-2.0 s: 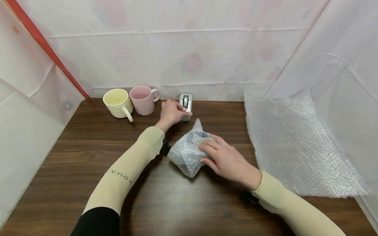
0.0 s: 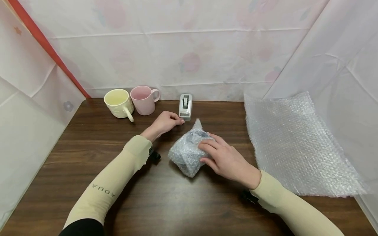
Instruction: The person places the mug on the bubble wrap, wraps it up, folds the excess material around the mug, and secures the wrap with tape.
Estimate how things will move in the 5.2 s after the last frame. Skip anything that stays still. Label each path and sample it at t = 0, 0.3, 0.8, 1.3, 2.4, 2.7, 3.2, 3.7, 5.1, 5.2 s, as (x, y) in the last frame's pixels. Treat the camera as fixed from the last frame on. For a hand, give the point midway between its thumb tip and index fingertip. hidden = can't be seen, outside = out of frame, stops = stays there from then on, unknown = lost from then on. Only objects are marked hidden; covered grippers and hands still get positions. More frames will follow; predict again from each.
piece of clear tape: (184, 118) (184, 117) (184, 118) (185, 121) (196, 122) (200, 124) (203, 132) (204, 132) (201, 123) (201, 123)
left hand: (177, 123) (177, 120) (179, 121) (178, 121) (190, 128) (195, 138) (196, 147) (197, 150) (193, 140) (193, 140)

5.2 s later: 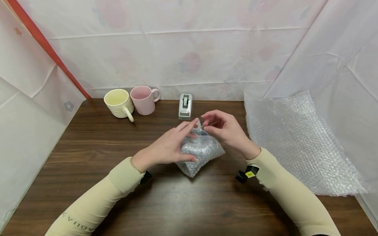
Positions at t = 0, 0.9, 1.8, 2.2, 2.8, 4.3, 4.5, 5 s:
bubble-wrapped blue mug: (194, 150) (194, 149) (194, 149) (194, 150) (194, 149) (192, 149) (190, 148) (177, 146)
left hand: (193, 139) (192, 139) (194, 127) (194, 126) (194, 131) (196, 157) (192, 155) (179, 152)
right hand: (198, 124) (189, 127) (193, 125) (192, 126) (193, 126) (199, 144) (198, 144) (222, 148)

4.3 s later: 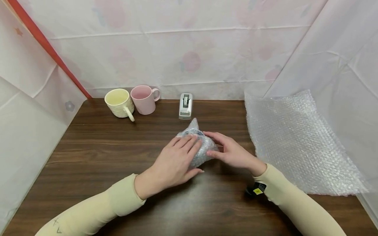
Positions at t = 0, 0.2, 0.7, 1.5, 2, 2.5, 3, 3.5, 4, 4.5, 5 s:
bubble-wrapped blue mug: (192, 148) (190, 147) (177, 146) (134, 144) (117, 145) (97, 147) (84, 148) (81, 144) (80, 151) stops
bubble wrap sheet: (297, 144) (297, 144) (297, 144) (297, 144) (296, 144) (295, 144) (296, 144) (294, 140) (282, 133) (267, 133) (236, 136)
left hand: (196, 156) (192, 154) (179, 152) (134, 145) (116, 149) (97, 153) (77, 154) (91, 140) (131, 151) (153, 154) (161, 132)
right hand: (199, 143) (198, 144) (222, 148) (251, 150) (255, 152) (257, 152) (257, 153) (264, 147) (268, 143) (252, 149) (234, 164)

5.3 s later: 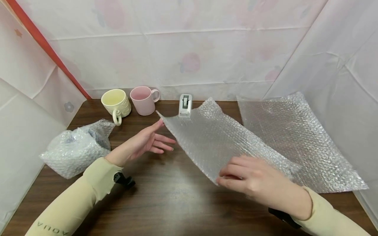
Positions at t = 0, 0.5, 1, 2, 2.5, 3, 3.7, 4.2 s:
bubble wrap sheet: (221, 143) (217, 154) (195, 154) (197, 169) (195, 169) (191, 165) stops
left hand: (160, 123) (152, 152) (128, 181) (128, 198) (151, 185) (147, 178) (139, 112) (133, 92)
right hand: (216, 184) (234, 212) (240, 204) (239, 191) (234, 169) (229, 166) stops

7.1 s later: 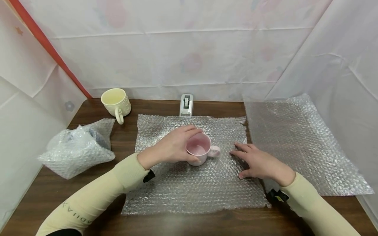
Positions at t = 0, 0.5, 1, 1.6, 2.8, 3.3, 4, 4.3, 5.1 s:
bubble wrap sheet: (194, 163) (194, 163) (194, 163) (198, 163) (199, 168) (199, 170) (198, 170) (197, 170) (202, 172)
left hand: (196, 147) (196, 147) (196, 147) (200, 145) (200, 137) (198, 138) (146, 117) (151, 118) (179, 120)
right hand: (230, 165) (235, 131) (235, 123) (235, 125) (212, 147) stops

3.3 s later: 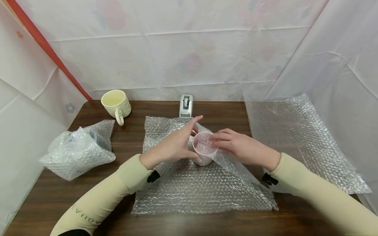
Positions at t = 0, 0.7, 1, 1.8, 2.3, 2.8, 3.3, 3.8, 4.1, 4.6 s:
bubble wrap sheet: (198, 170) (197, 170) (197, 170) (202, 172) (206, 174) stops
left hand: (197, 138) (146, 118) (151, 119) (179, 121) (202, 136) (203, 147) (199, 155) (198, 156) (188, 155) (165, 174)

